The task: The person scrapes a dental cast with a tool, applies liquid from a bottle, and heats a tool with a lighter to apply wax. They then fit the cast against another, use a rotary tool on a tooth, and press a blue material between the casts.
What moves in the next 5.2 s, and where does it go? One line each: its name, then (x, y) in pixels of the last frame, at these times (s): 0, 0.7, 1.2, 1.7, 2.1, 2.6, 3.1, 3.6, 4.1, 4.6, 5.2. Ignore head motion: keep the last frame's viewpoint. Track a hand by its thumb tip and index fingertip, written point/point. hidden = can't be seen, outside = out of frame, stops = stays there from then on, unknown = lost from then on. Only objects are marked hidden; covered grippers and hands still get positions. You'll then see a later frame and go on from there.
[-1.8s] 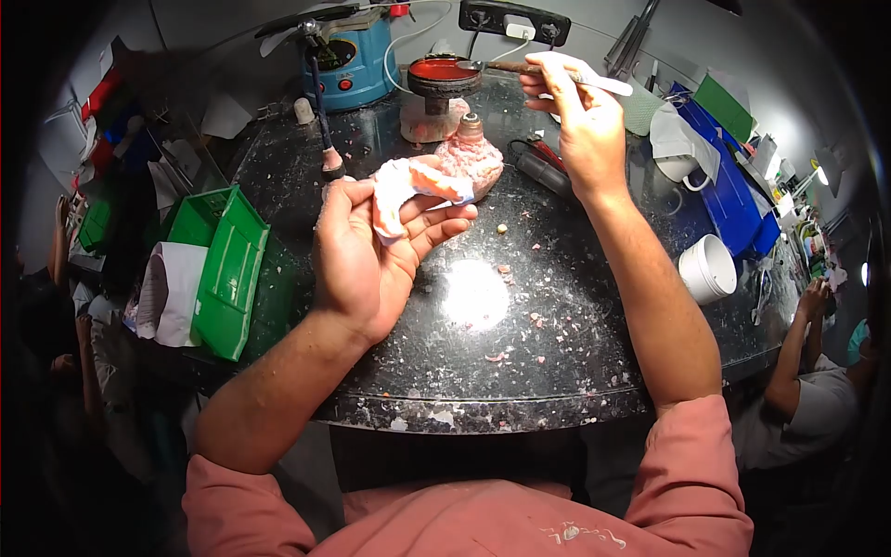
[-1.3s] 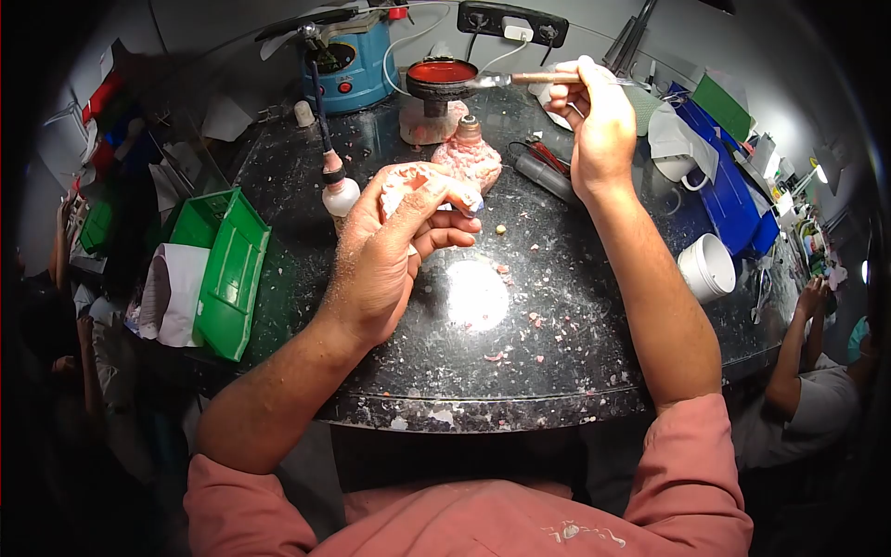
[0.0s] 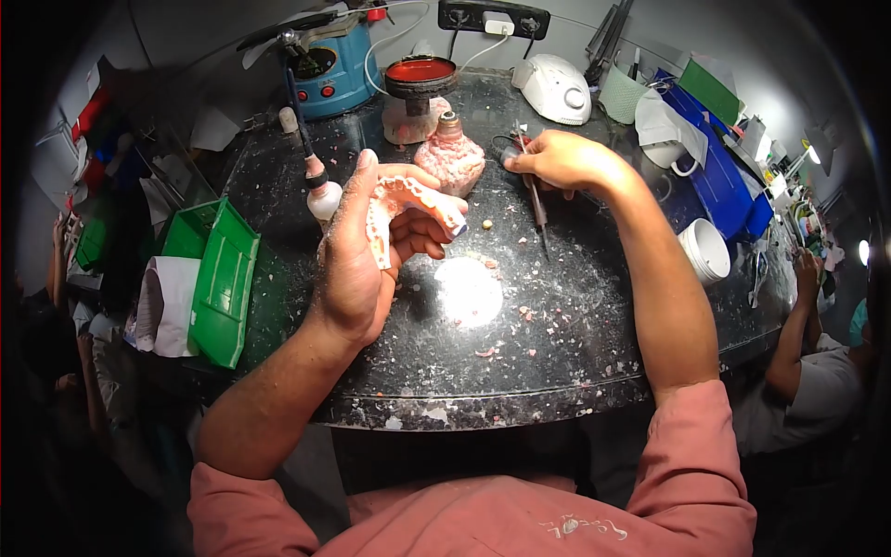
lower dental cast with pink wax and blue base: (406, 202) (416, 211) (412, 206) (413, 208) (413, 211) (408, 186) (398, 199) (400, 175) (390, 180) (389, 177) (379, 188)
wax knife with wooden handle: (536, 202) (501, 217) (501, 217) (501, 217) (501, 217) (501, 217) (501, 202) (531, 81) (522, 87) stops
red lighter: (525, 142) (536, 113) (515, 129) (508, 132) (511, 120) (523, 134) (533, 146) stops
left hand: (361, 159)/(438, 183) (375, 184)/(450, 202) (369, 171)/(446, 198) (370, 172)/(446, 199) (375, 176)/(447, 202) (352, 178)/(432, 200) (352, 182)/(429, 193) (356, 162)/(418, 163) (347, 164)/(418, 174) (346, 164)/(408, 172) (337, 169)/(402, 175)
right hand: (503, 161)/(537, 180) (533, 88)/(508, 88) (503, 110)/(483, 119) (503, 114)/(478, 113) (510, 104)/(490, 109) (479, 159)/(509, 180) (496, 199)/(519, 208) (525, 81)/(520, 82) (508, 93)/(503, 88) (503, 94)/(493, 90) (517, 87)/(511, 87)

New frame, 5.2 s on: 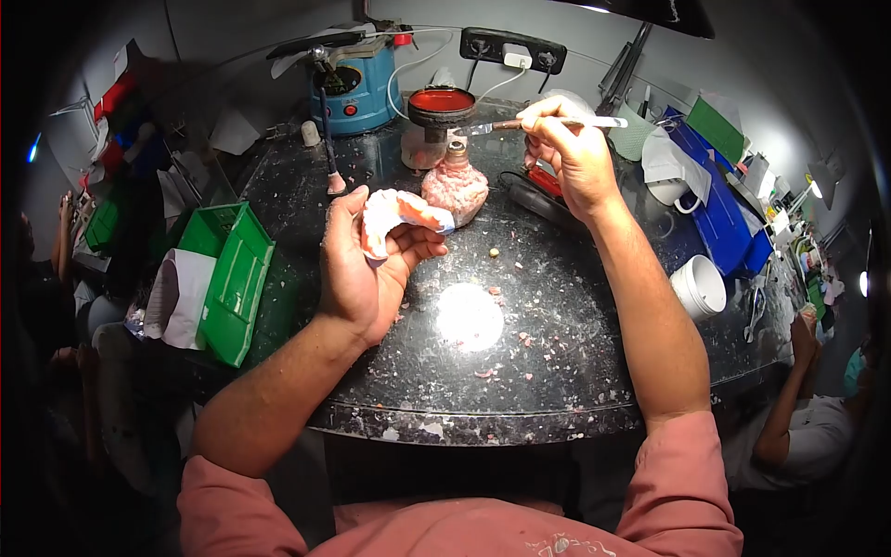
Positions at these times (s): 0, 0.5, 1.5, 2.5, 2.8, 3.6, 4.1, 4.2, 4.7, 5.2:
lower dental cast with pink wax and blue base: (397, 210) (401, 212) (405, 217) (402, 218) (403, 215) (545, 191) (575, 175) (574, 173) (595, 171) (521, 241)
upper dental cast with writing on blue base: hidden hidden hidden hidden hidden (448, 243) (441, 236) (435, 230) (500, 196) (472, 227)
wax knife with wooden handle: (533, 124) (536, 125) (505, 152) (582, 87) (562, 277) stops
left hand: (360, 189)/(419, 200) (362, 189)/(424, 207) (365, 188)/(430, 209) (363, 188)/(430, 209) (360, 191)/(424, 198) (435, 201)/(416, 245) (463, 241)/(417, 212) (456, 246)/(399, 228) (479, 218)/(481, 174) (478, 269)/(465, 176)
right hand: (531, 124)/(525, 124) (539, 114)/(530, 124) (511, 135)/(504, 148) (564, 106)/(524, 99) (558, 293)/(591, 294) (595, 176)/(550, 179) (621, 166)/(575, 165) (622, 163)/(573, 161) (634, 197)/(591, 141) (512, 306)/(553, 199)

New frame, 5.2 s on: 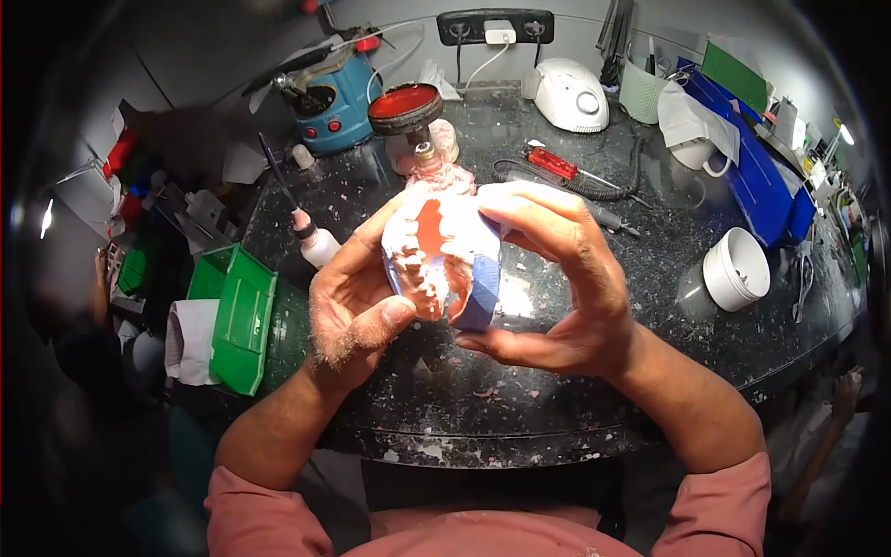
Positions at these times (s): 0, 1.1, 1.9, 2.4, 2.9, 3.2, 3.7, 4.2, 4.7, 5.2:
lower dental cast with pink wax and blue base: (471, 262) (477, 263) (434, 264) (491, 317) (447, 309) (437, 335) (446, 328) (466, 307) (425, 362) (414, 356)
upper dental cast with writing on blue base: (411, 253) (424, 258) (405, 239) (471, 271) (449, 261) (443, 279) (447, 271) (412, 278) (402, 308) (398, 279)
left hand: (413, 305)/(412, 188) (429, 313)/(413, 200) (456, 318)/(405, 209) (456, 350)/(435, 225) (453, 353)/(395, 219) (452, 353)/(398, 249) (447, 340)/(389, 231) (456, 337)/(418, 227) (469, 369)/(449, 266) (465, 343)/(424, 212)
right hand: (479, 333)/(494, 206) (482, 349)/(483, 201) (466, 329)/(455, 238) (499, 340)/(498, 223) (502, 314)/(489, 227) (500, 311)/(477, 232) (505, 304)/(514, 212) (482, 336)/(501, 214) (486, 340)/(495, 279) (494, 342)/(498, 275)

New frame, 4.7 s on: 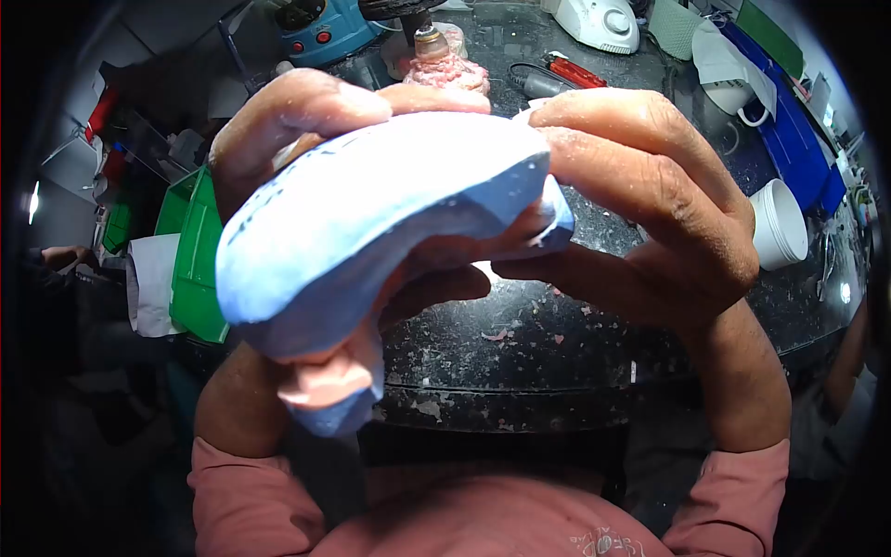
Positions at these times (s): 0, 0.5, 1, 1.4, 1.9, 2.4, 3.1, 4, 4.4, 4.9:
lower dental cast with pink wax and blue base: (418, 290) (405, 281) (401, 258) (525, 211) (476, 239) (483, 297) (472, 280) (455, 169) (324, 106) (434, 276)
upper dental cast with writing on blue base: (383, 202) (381, 159) (405, 130) (497, 141) (464, 143) (482, 222) (462, 188) (440, 113) (291, 49) (433, 235)
left hand: (484, 303)/(465, 113) (479, 264)/(423, 52) (465, 284)/(418, 121) (472, 270)/(423, 107) (469, 313)/(399, 75) (479, 344)/(438, 136) (482, 340)/(449, 120) (475, 239)/(437, 94) (336, 143)/(262, 33) (429, 313)/(444, 250)
right hand: (512, 260)/(542, 148) (523, 265)/(544, 146) (525, 285)/(600, 53) (528, 254)/(559, 59) (536, 285)/(532, 57) (506, 282)/(493, 120) (525, 268)/(499, 119) (510, 239)/(505, 101) (658, 53)/(657, 57) (604, 98)/(602, 94)

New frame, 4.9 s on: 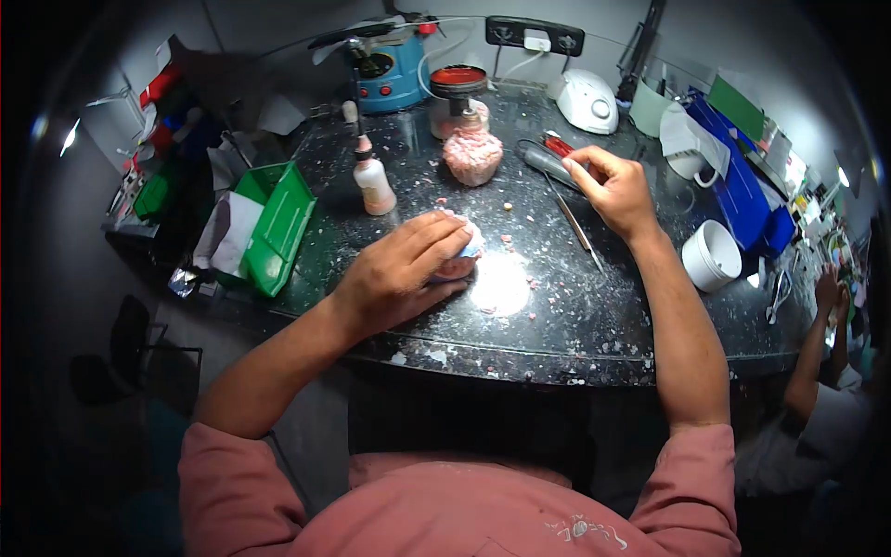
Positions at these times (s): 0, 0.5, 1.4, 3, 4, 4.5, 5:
upper dental cast with writing on blue base: (459, 237) (442, 249) stops
left hand: (450, 284)/(471, 234) (399, 444)/(403, 432) (447, 389)/(447, 373) unknown
right hand: (571, 166)/(571, 164) (489, 462)/(474, 441) (484, 419)/(490, 401) (797, 267)/(792, 264) (795, 250)/(797, 251) (810, 236)/(806, 236) (796, 256)/(794, 263)

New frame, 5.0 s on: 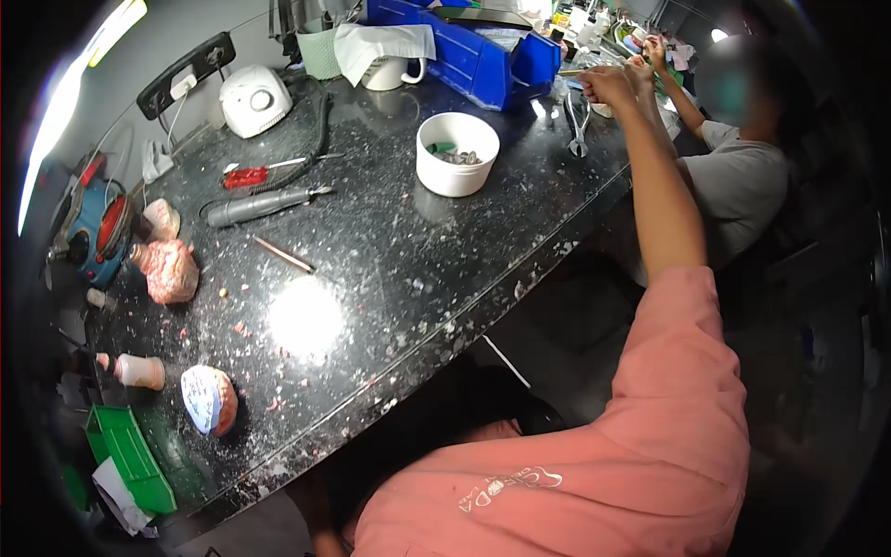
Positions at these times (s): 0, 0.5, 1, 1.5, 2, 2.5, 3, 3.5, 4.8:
small piece of blue articulating paper: hidden hidden hidden hidden hidden hidden (264, 407) (236, 447) (225, 435)
right hand: (577, 72)/(578, 79) (574, 73)/(570, 80) (562, 86)/(561, 84) (581, 83)/(575, 89) (564, 107)/(569, 105) (552, 122)/(555, 119) (281, 409)/(265, 386) (248, 458)/(240, 425) (231, 426)/(246, 408)

